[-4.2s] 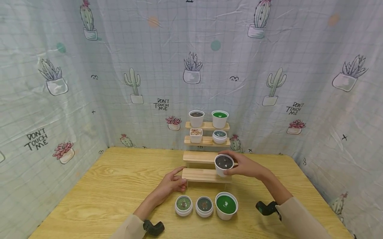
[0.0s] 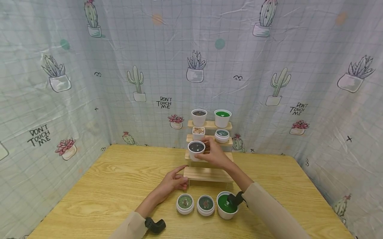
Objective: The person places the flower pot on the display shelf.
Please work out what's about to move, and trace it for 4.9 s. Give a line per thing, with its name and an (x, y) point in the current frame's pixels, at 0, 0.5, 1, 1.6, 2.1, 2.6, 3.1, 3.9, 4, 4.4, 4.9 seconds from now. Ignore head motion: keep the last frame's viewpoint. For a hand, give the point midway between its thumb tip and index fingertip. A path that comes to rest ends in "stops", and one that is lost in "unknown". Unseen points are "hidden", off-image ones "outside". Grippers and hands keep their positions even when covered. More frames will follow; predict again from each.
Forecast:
right hand: (197, 148) (198, 148) (199, 148) (211, 152) (222, 169) (225, 184) (225, 192) (224, 195) (224, 196) (224, 200) (225, 204)

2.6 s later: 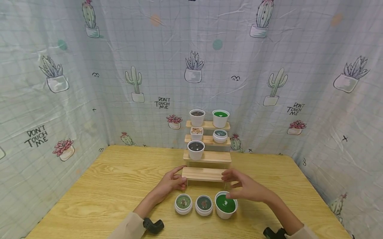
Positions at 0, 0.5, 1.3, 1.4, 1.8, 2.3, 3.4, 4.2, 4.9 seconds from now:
large white pot with bright green filling: (226, 205) (226, 205) (226, 205) (226, 205) (226, 205) (226, 206) (226, 205) (227, 199) (227, 181)
right hand: (223, 184) (223, 192) (222, 195) (221, 195) (222, 200) (223, 204) (223, 205) (223, 198) (223, 180)

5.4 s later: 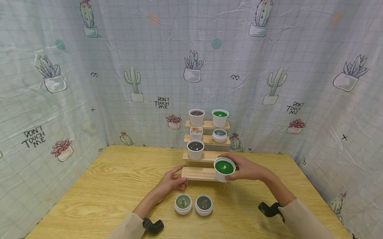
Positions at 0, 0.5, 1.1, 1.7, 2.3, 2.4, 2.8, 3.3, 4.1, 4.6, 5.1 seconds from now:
large white pot with bright green filling: (224, 169) (222, 160) (222, 153) stops
right hand: (220, 168) (218, 158) (220, 151) (222, 149) (221, 150) (221, 150) (221, 149) (222, 150) (227, 152) (231, 156) (221, 170)

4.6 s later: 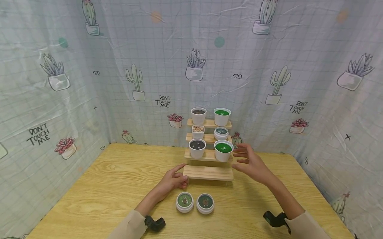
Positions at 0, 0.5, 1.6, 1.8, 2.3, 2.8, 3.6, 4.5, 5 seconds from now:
right hand: (233, 155) (222, 169) (204, 189) (203, 191) (203, 196) (203, 199) (202, 202) stops

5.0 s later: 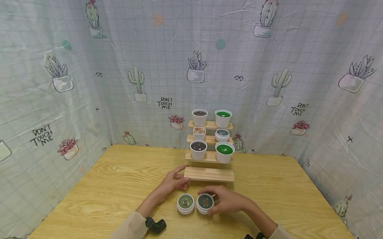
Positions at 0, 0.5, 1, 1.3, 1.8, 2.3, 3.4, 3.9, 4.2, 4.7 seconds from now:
small round white pot with dark teal filling: (205, 204) (204, 200) (202, 193) (201, 188) (199, 180) (197, 173) (198, 170) stops
right hand: (201, 205) (200, 201) (197, 194) (197, 189) (195, 180) (193, 173) (195, 170) (196, 170) stops

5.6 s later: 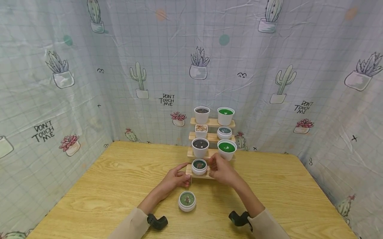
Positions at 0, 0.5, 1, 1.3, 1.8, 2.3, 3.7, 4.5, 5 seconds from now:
right hand: (209, 169) (207, 171) (202, 182) (197, 189) (193, 196) (188, 203) (185, 205) (184, 209) (185, 209)

